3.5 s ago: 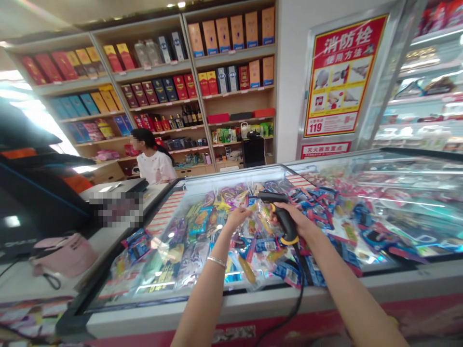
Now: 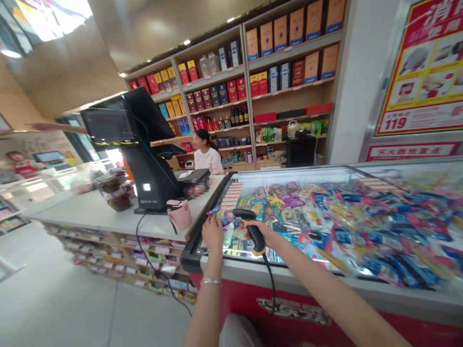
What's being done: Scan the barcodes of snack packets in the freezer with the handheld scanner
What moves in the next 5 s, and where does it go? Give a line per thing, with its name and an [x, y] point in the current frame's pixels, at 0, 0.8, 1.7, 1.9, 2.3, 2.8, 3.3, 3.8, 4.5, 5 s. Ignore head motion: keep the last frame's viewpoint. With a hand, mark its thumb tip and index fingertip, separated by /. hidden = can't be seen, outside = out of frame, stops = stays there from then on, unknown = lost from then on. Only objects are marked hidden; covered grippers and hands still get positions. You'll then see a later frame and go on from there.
black and yellow handheld barcode scanner: [251, 227] [342, 198] [381, 204] [379, 204] [377, 207] [378, 208] [377, 207] [350, 193] [258, 221] [253, 228]
clear packet with yellow snack: hidden hidden [302, 203] [304, 192] [304, 186] [305, 185] [304, 186] [279, 188] [209, 224] hidden
left hand: [217, 220]/[214, 215] [286, 194]/[280, 189] [311, 208]/[305, 208] [311, 195]/[305, 196] [311, 191]/[300, 192] [311, 190]/[301, 191] [310, 190]/[301, 192] [282, 191]/[274, 192] [209, 225]/[205, 221] [219, 225]/[214, 216]
right hand: [245, 223]/[244, 225] [331, 191]/[331, 194] [377, 196]/[365, 200] [377, 197]/[365, 204] [377, 200]/[370, 207] [378, 202]/[369, 209] [377, 200]/[370, 209] [349, 186]/[342, 192] [254, 214]/[251, 219] [247, 223]/[246, 226]

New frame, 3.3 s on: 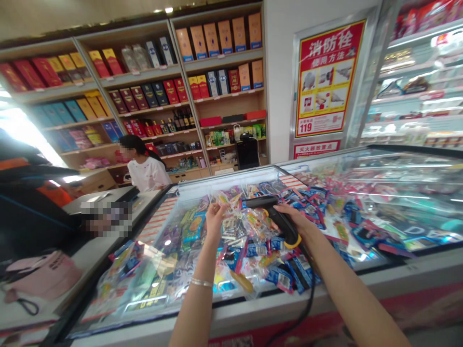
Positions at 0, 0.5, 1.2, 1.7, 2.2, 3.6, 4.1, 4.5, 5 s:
black and yellow handheld barcode scanner: [273, 214] [251, 205] [167, 255] [164, 264] [165, 264] [288, 212] [279, 208] stops
clear packet with yellow snack: [223, 200] [192, 209] [106, 275] hidden hidden hidden hidden hidden hidden
clear packet with yellow snack: hidden hidden hidden hidden hidden hidden [249, 217] [237, 203] [236, 202]
left hand: [226, 204]/[221, 205] [193, 212]/[189, 213] [103, 279]/[101, 272] [125, 270]/[120, 257] [128, 270]/[121, 259] [251, 215]/[244, 204] [256, 223]/[248, 207] [243, 209]/[230, 215] [239, 207]/[233, 218]
right hand: [273, 207]/[270, 216] [250, 198]/[244, 206] [163, 247]/[159, 255] [156, 261]/[155, 264] [155, 264]/[158, 264] [280, 207]/[278, 208] [274, 203]/[269, 207] [278, 202]/[270, 206] [276, 203]/[266, 209]

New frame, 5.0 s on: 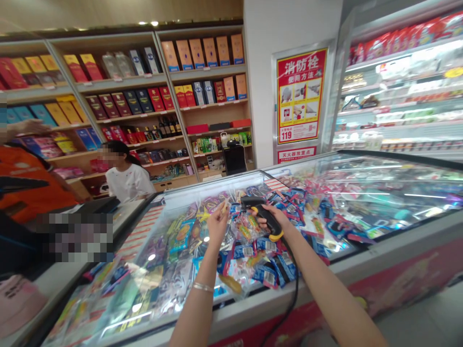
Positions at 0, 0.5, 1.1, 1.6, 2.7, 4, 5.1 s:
black and yellow handheld barcode scanner: [263, 212] [264, 212] [264, 212] [235, 215] [155, 265] hidden [254, 212]
clear packet with yellow snack: [224, 206] [225, 206] [224, 206] [164, 224] [98, 279] hidden hidden
left hand: [227, 211]/[221, 223] [227, 212]/[221, 224] [226, 212]/[220, 223] [166, 229]/[165, 235] [96, 277]/[105, 265] [197, 217]/[188, 205] [218, 211]/[216, 206]
right hand: [261, 205]/[252, 211] [261, 206]/[252, 210] [261, 204]/[252, 210] [232, 208]/[222, 213] [149, 262]/[145, 269] unknown

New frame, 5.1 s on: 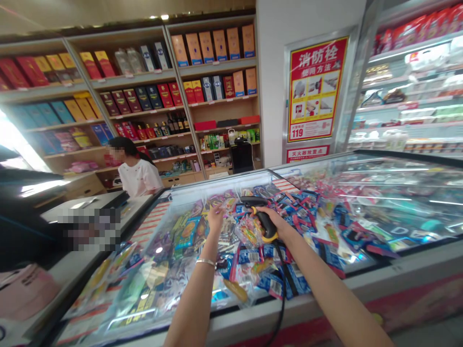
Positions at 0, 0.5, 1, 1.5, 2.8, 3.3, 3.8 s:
clear packet with yellow snack: [216, 205] [219, 204] hidden hidden hidden [232, 208] [233, 208]

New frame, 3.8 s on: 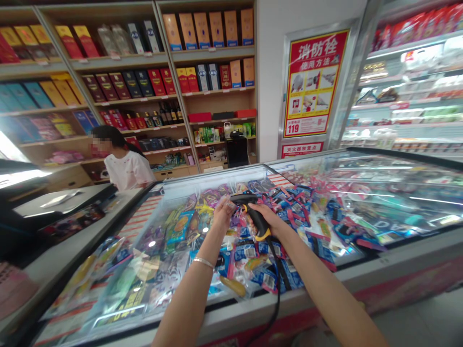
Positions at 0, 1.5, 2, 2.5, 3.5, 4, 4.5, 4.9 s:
black and yellow handheld barcode scanner: [252, 211] [254, 206] [208, 231] [193, 243] [157, 269] [245, 217] [249, 214] [249, 215]
clear packet with yellow snack: [227, 202] [225, 189] [150, 223] [76, 277] hidden hidden hidden hidden
left hand: [232, 206]/[230, 201] [228, 200]/[220, 187] [154, 231]/[136, 222] [77, 281]/[76, 272] [86, 276]/[70, 267] [201, 215]/[196, 201] [217, 206]/[214, 200] [221, 204]/[221, 205]
right hand: [248, 205]/[244, 212] [252, 200]/[246, 207] [205, 224]/[200, 231] unknown

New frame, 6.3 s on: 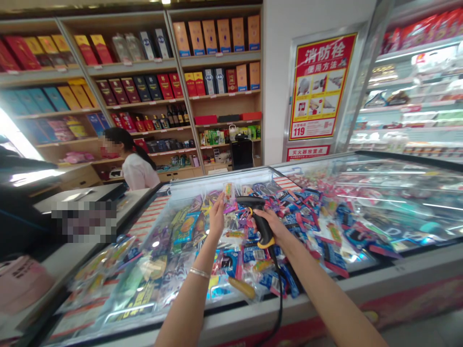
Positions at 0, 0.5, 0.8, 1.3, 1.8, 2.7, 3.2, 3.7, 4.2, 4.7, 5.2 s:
black and yellow handheld barcode scanner: [258, 216] [259, 216] [257, 213] [214, 230] [153, 276] [165, 272] [250, 229] [260, 213] [262, 219] [260, 225] [262, 223]
clear packet with yellow snack: [229, 192] [230, 191] [223, 192] [96, 251] [89, 274] hidden hidden hidden hidden hidden hidden
clear packet with yellow snack: [234, 234] [234, 234] [234, 234] hidden hidden hidden hidden [228, 230] [209, 206] stops
left hand: [224, 200]/[225, 194] [225, 201]/[226, 194] [216, 200]/[219, 193] [82, 267]/[94, 254] [103, 279]/[101, 263] [109, 279]/[93, 268] [196, 231]/[185, 212] [233, 240]/[231, 232] [210, 205]/[209, 200] stops
right hand: [253, 210]/[252, 215] [254, 211]/[252, 215] [252, 209]/[250, 213] [212, 226]/[207, 233] [144, 271]/[146, 273] [161, 256]/[160, 265] [243, 220]/[241, 225] [254, 209]/[251, 214] [253, 212]/[250, 219] [249, 223]/[252, 225] [252, 219]/[252, 222]

